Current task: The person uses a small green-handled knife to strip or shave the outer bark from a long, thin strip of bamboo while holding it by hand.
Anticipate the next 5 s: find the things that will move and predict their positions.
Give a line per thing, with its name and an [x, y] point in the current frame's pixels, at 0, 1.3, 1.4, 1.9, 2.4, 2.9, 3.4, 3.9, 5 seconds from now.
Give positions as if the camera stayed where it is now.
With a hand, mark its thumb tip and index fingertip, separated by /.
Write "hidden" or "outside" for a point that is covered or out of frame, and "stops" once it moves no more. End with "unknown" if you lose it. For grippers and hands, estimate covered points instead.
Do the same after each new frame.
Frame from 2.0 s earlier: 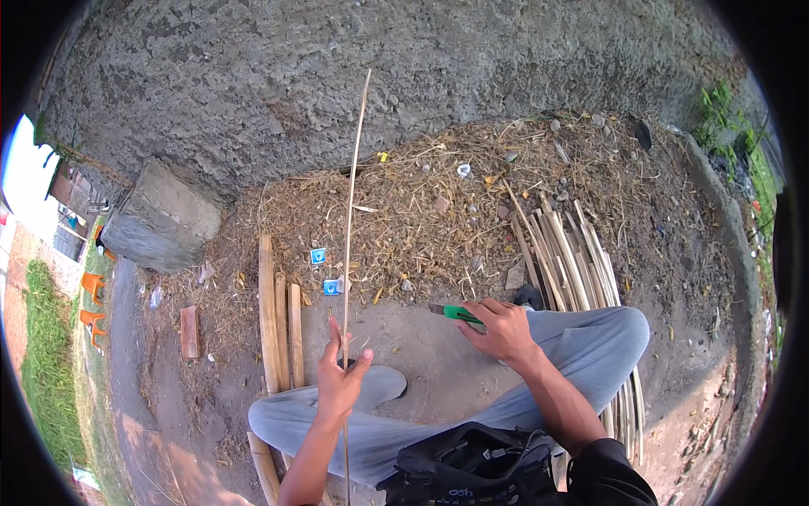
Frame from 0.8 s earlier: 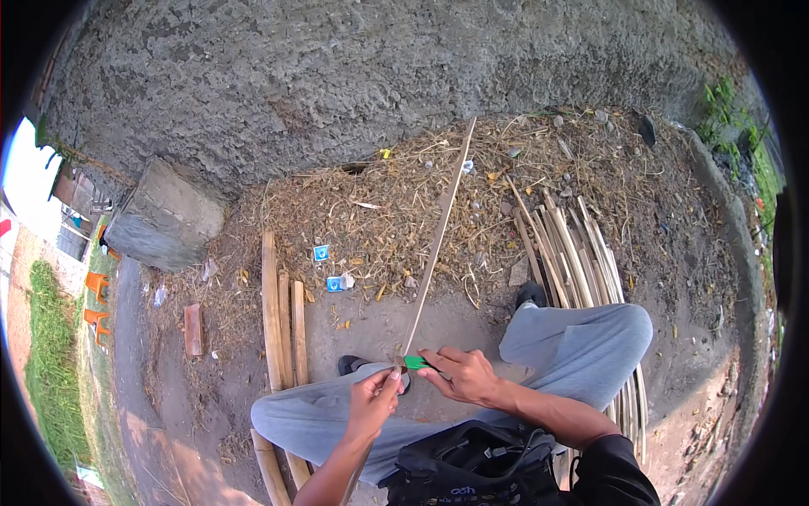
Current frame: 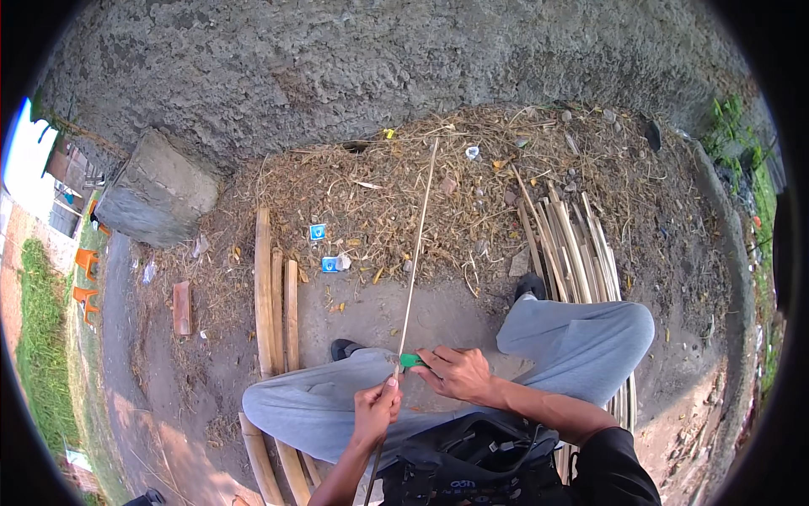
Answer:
long thin bamboo strip: [407, 310] [416, 354] [415, 357] [355, 360] [357, 332] [392, 301] [387, 320] [395, 318] [406, 320]
small green-handled knife: [412, 361] [468, 278] [470, 275] [462, 310] [499, 312] [462, 335] [398, 370] [397, 372] [414, 338]
left hand: [391, 380]/[404, 382] [365, 460]/[361, 476] [361, 463]/[357, 480] [331, 469]/[334, 483] [344, 430]/[350, 427] [356, 420]/[359, 417] [365, 391]/[382, 390] [373, 387]/[391, 390] [376, 404]/[392, 408]
right hand: [418, 371]/[419, 353] [470, 286]/[476, 276] [470, 285]/[475, 276] [465, 310]/[471, 316] [480, 314]/[483, 309] [489, 311]/[490, 309] [404, 381]/[401, 364] [404, 385]/[402, 366] [417, 350]/[421, 334]

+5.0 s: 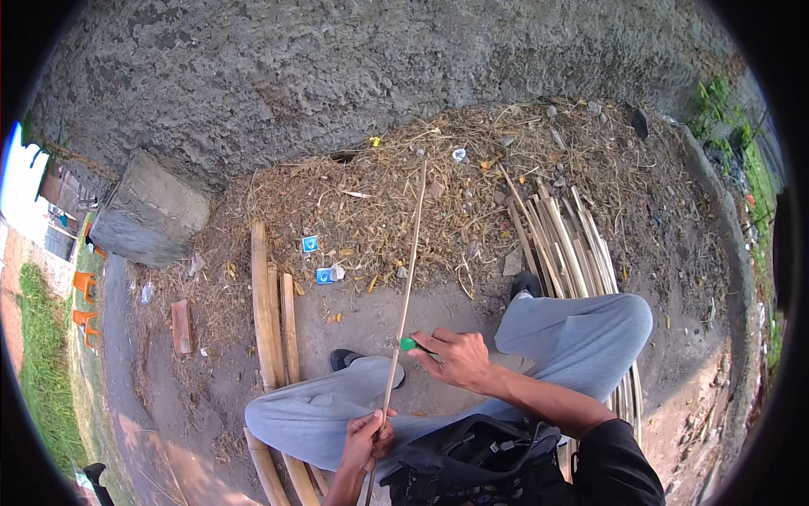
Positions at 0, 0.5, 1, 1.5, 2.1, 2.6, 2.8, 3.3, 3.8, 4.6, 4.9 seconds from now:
long thin bamboo strip: [402, 326] [417, 341] [416, 376] [399, 336] [406, 315] [408, 315] [409, 315] [418, 323] [401, 318] [395, 315] [395, 313]
small green-handled knife: [410, 344] [440, 299] [468, 270] [482, 258] [414, 351] [413, 366] [412, 374] [418, 353] [411, 384] stops
left hand: [378, 411]/[394, 415] [379, 441]/[394, 446] [362, 472]/[365, 492] [366, 449]/[362, 442] [389, 408]/[401, 405] [400, 400]/[401, 391] [403, 399]/[409, 392] [398, 403]/[414, 411] [389, 395]/[406, 404] stops
right hand: [413, 356]/[417, 339] [442, 308]/[446, 295] [469, 275]/[472, 266] [484, 263]/[487, 259] [418, 362]/[417, 341] [419, 376]/[416, 358] [419, 383]/[415, 368] [421, 365]/[419, 348] [419, 394]/[414, 378] [414, 392]/[415, 375] [415, 388]/[413, 371]

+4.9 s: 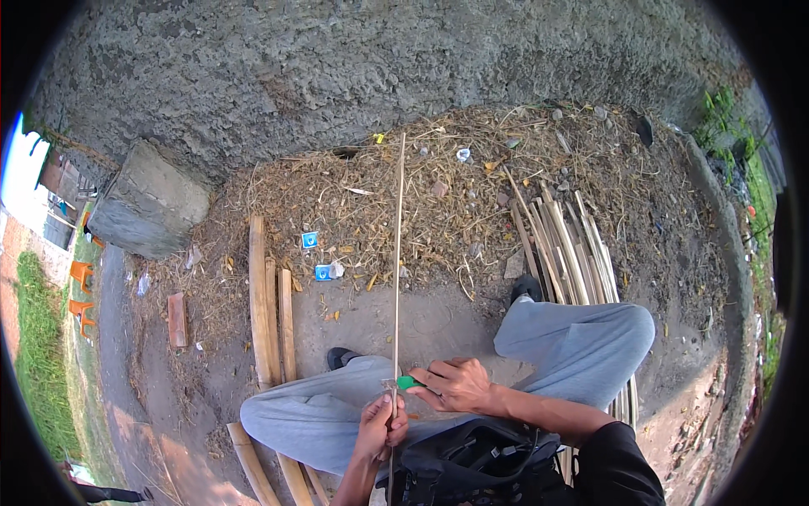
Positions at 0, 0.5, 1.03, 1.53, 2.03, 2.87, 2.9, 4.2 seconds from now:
long thin bamboo strip: [396, 314] [417, 326] [421, 357] [418, 340] [412, 324] [416, 311] [416, 311] [432, 326]
small green-handled knife: [407, 382] [428, 329] [473, 270] [471, 273] [424, 332] [417, 356] [417, 356] [448, 304]
left hand: [385, 396]/[401, 404] [394, 407]/[408, 418] [370, 446]/[376, 464] [375, 442]/[381, 446] [383, 397]/[399, 395] [399, 361]/[410, 369] [398, 362]/[410, 370] [405, 381]/[415, 392]
right hand: [414, 391]/[412, 374] [434, 336]/[437, 321] [475, 277]/[478, 269] [473, 285]/[475, 262] [436, 347]/[430, 322] [422, 366]/[419, 349] [421, 367]/[419, 350] [444, 320]/[448, 304]

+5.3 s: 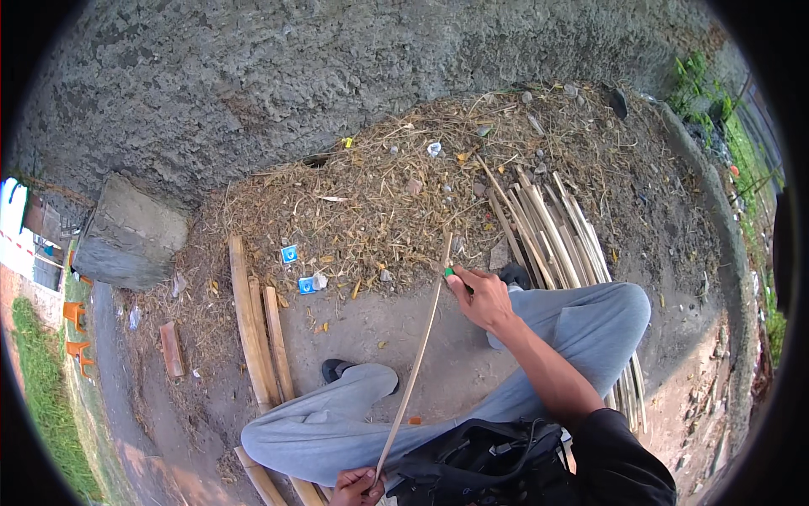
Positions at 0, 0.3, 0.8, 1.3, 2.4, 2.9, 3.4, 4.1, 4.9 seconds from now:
long thin bamboo strip: [415, 369] [410, 374] [394, 359] [384, 325] [390, 323] [390, 313] [400, 309] [411, 320] [421, 354]
small green-handled knife: [451, 273] [443, 283] [470, 262] [404, 353] [405, 359] [404, 362] [409, 343] [423, 312] [448, 274]
left hand: [368, 468]/[375, 486] [363, 476]/[371, 494] [368, 463]/[374, 475] [388, 406]/[383, 395] [379, 368]/[393, 374] [385, 370]/[394, 373] [389, 375]/[402, 383] [396, 393]/[409, 402] [379, 457]/[388, 476]
right hand: [449, 283]/[451, 273] [445, 288]/[447, 278] [471, 266]/[475, 264] [407, 364]/[405, 347] [409, 369]/[406, 353] [408, 373]/[406, 358] [412, 354]/[413, 338] [423, 322]/[427, 309] [447, 281]/[451, 274]

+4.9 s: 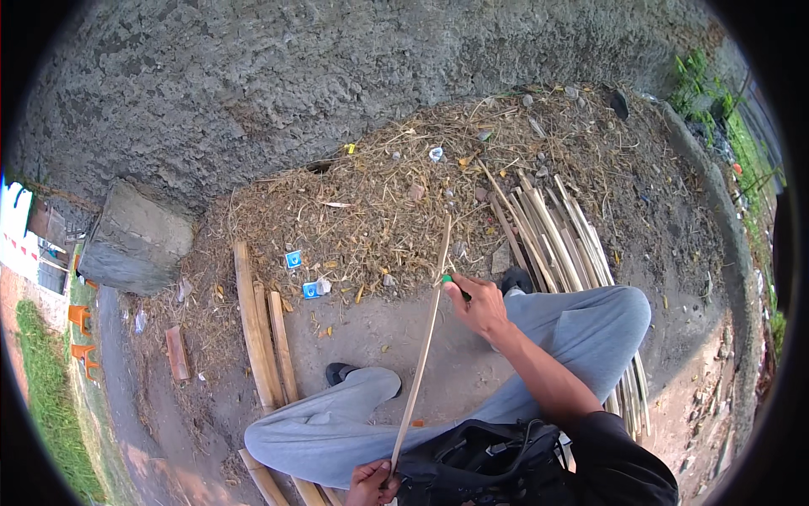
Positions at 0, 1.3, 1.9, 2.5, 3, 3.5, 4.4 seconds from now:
long thin bamboo strip: [422, 358] [384, 321] [392, 317] [408, 332] [411, 350] [421, 374] [400, 316]
small green-handled knife: [449, 280] [403, 373] [405, 368] [422, 315] [434, 298] [459, 270] [409, 358]
left hand: [380, 459]/[389, 478] [377, 379]/[389, 388] [387, 378]/[401, 385] [388, 414]/[398, 423] [378, 451]/[385, 466] [371, 486]/[375, 503] [389, 381]/[404, 387]
right hand: [448, 286]/[452, 279] [408, 383]/[407, 367] [410, 375]/[410, 359] [422, 328]/[426, 315] [437, 303]/[441, 292] [456, 278]/[458, 272] [412, 369]/[412, 351]

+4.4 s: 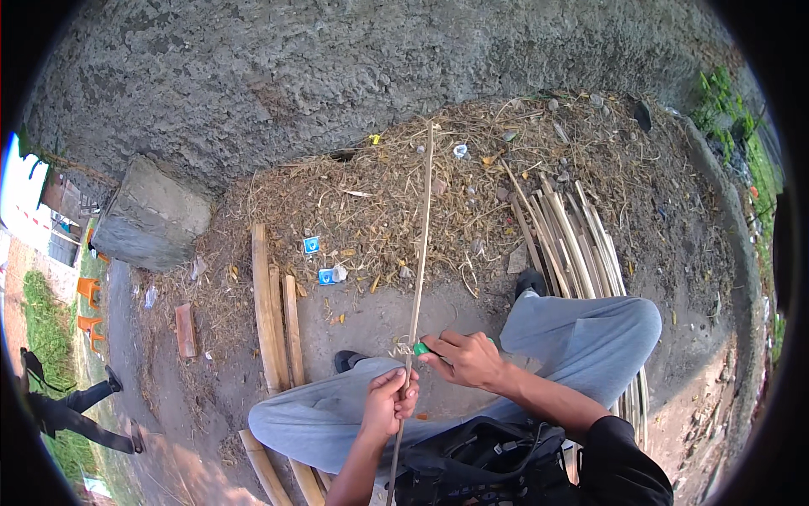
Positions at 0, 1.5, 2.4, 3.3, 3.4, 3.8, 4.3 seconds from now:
long thin bamboo strip: [416, 306] [424, 308] [423, 334] [389, 346] [370, 337] [419, 337] [395, 327]
small green-handled knife: [422, 349] [434, 325] [447, 298] [505, 252] [485, 270] [464, 283] [459, 289]
left hand: [400, 370]/[414, 377] [405, 381]/[418, 390] [390, 424]/[399, 435] [352, 461]/[357, 482] [349, 447]/[357, 463] [374, 434]/[371, 429] [367, 427]/[368, 423]
right hand: [424, 360]/[425, 342] [431, 345]/[433, 329] [445, 306]/[448, 293] [504, 251]/[503, 266] [486, 269]/[492, 278] [464, 292]/[471, 282] [458, 296]/[463, 286]

